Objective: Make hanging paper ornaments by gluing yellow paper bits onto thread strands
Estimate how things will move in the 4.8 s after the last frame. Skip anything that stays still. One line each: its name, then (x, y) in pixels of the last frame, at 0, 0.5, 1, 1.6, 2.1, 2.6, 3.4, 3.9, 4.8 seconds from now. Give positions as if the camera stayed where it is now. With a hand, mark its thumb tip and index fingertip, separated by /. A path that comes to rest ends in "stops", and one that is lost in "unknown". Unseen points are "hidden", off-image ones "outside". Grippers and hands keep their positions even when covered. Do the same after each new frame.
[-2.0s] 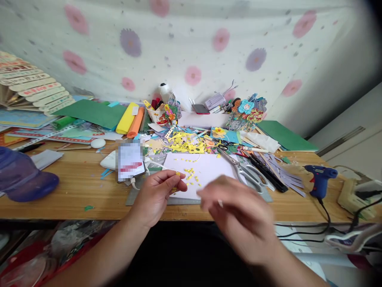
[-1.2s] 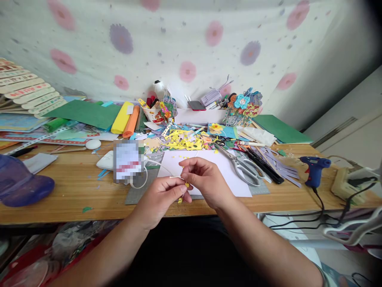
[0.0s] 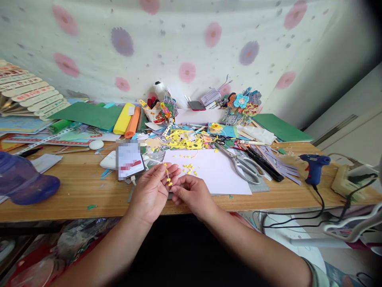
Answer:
thread strand with yellow paper bits: (169, 180) (169, 180) (170, 179) (170, 189) (164, 178) (170, 147) (184, 139) (175, 144) (174, 142)
left hand: (168, 166)/(168, 166) (167, 166)/(164, 166) (164, 164)/(167, 164) (161, 164)/(164, 166) (163, 159)/(167, 161) (173, 131)/(175, 135) (180, 129)/(181, 133) (180, 133)/(183, 137) (170, 126)/(179, 134)
right hand: (169, 188)/(174, 189) (171, 190)/(175, 193) (174, 190)/(176, 193) (178, 202)/(180, 205) (210, 177)/(207, 177) (202, 152)/(196, 151) (194, 137)/(192, 138) (179, 131)/(171, 132) (183, 122)/(178, 128)

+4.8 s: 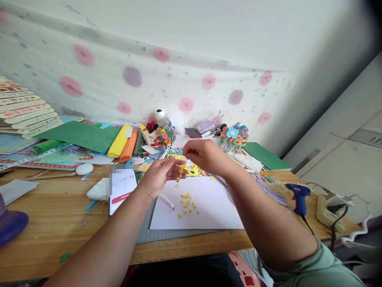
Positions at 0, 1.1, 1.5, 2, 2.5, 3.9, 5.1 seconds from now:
thread strand with yellow paper bits: (180, 173) (215, 173) (215, 174) (219, 186) (208, 188) (192, 181) (198, 187)
left hand: (178, 157)/(184, 164) (187, 169)/(184, 171) (189, 172)/(186, 170) (184, 169)/(184, 167) (188, 174)/(188, 172) (184, 181)/(186, 180) (191, 174)/(188, 178)
right hand: (189, 154)/(185, 159) (211, 156)/(206, 160) (213, 157)/(207, 160) (231, 172)/(225, 174) (210, 175)/(205, 178) (205, 173)/(201, 174) (211, 176)/(208, 176)

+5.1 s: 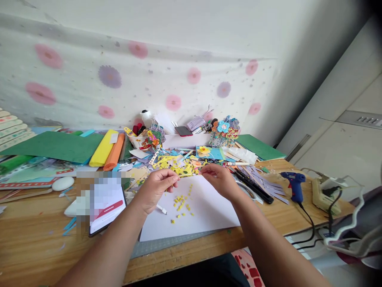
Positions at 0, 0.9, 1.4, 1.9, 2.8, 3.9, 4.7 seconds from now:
blue hot glue gun: (295, 183) (295, 183) (295, 183) (295, 183) (283, 168) (198, 175) (195, 182)
thread strand with yellow paper bits: (190, 189) (180, 197) (180, 191) stops
small yellow paper bit: hidden hidden hidden (191, 186) (177, 171) (164, 167) (164, 167)
left hand: (180, 176)/(178, 181) (176, 181)/(175, 186) (175, 186)/(178, 189) (192, 185)/(190, 190) (180, 171)/(176, 173) (164, 166)/(164, 166) (163, 169)/(165, 167)
right hand: (203, 175)/(200, 175) (189, 196)/(182, 196) (187, 190)/(185, 193) (190, 185)/(192, 186) (273, 173)/(274, 172) (192, 188)/(193, 187) (193, 195)/(194, 189)

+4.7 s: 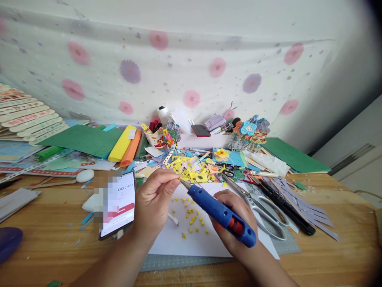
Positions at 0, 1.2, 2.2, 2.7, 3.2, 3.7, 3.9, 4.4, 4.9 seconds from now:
blue hot glue gun: (221, 214) (368, 210) (362, 227) stops
thread strand with yellow paper bits: (186, 202) (186, 202) (194, 201) (193, 197) (184, 196) (189, 208) (189, 207) (193, 207) (195, 206)
small yellow paper bit: (179, 179) (176, 169) (173, 169) (181, 174) (183, 177) stops
left hand: (178, 180)/(180, 178) (180, 169)/(172, 172) (176, 172)/(171, 171) (182, 174)/(180, 173) (185, 179)/(183, 180) (184, 178)/(182, 182) stops
right hand: (211, 216)/(214, 210) (337, 209)/(338, 211) (205, 203)/(204, 204) (201, 183)/(199, 187) (195, 172)/(191, 176) (192, 168)/(190, 169) (193, 167)/(190, 169) (194, 171)/(191, 174) (194, 168)/(193, 171)

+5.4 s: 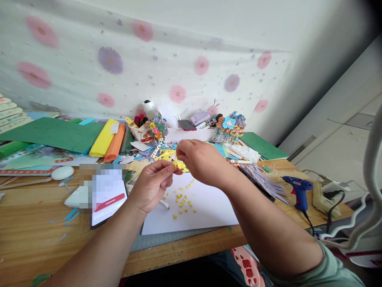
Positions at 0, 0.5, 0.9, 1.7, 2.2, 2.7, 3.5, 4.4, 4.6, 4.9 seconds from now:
thread strand with yellow paper bits: (185, 187) (183, 188) (188, 188) (181, 190) (189, 193) (200, 192) (196, 182) (186, 188) (192, 192) (192, 192)
small yellow paper bit: (175, 165) (177, 169) (178, 168) hidden hidden (186, 173) hidden hidden hidden hidden
left hand: (176, 167)/(174, 170) (178, 172)/(176, 176) (177, 168)/(179, 170) (180, 167)/(178, 170) (178, 166)/(177, 169) (186, 175)/(187, 181) (176, 189)/(176, 191) (174, 178)/(174, 179) (171, 183)/(170, 186) (164, 193)/(164, 195)
right hand: (182, 155)/(180, 157) (180, 159)/(177, 161) (185, 158)/(183, 161) (180, 173)/(177, 174) (222, 158)/(222, 161) (190, 170)/(189, 172) (199, 177)/(195, 176) (187, 188)/(179, 191) (191, 192)/(183, 195) (188, 194)/(180, 194)

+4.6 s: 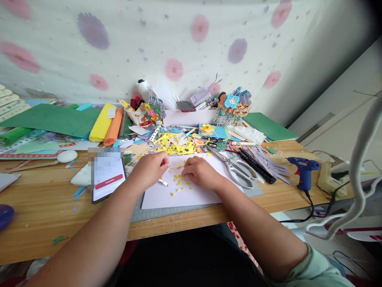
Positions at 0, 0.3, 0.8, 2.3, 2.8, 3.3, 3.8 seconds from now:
white charging cable: (162, 182) (162, 182) (162, 182) (156, 193) (127, 176) (123, 181) (123, 181)
left hand: (167, 164)/(166, 167) (161, 173)/(162, 176) (161, 176)/(162, 177) (167, 185)/(169, 184) (142, 188)/(140, 176) (139, 194)/(142, 185) (162, 196)/(161, 206)
right hand: (188, 173)/(180, 175) (185, 175)/(177, 175) (196, 178)/(186, 176) (200, 177)/(192, 178) (199, 179)/(192, 179) (199, 179)/(191, 179) (203, 181)/(196, 179)

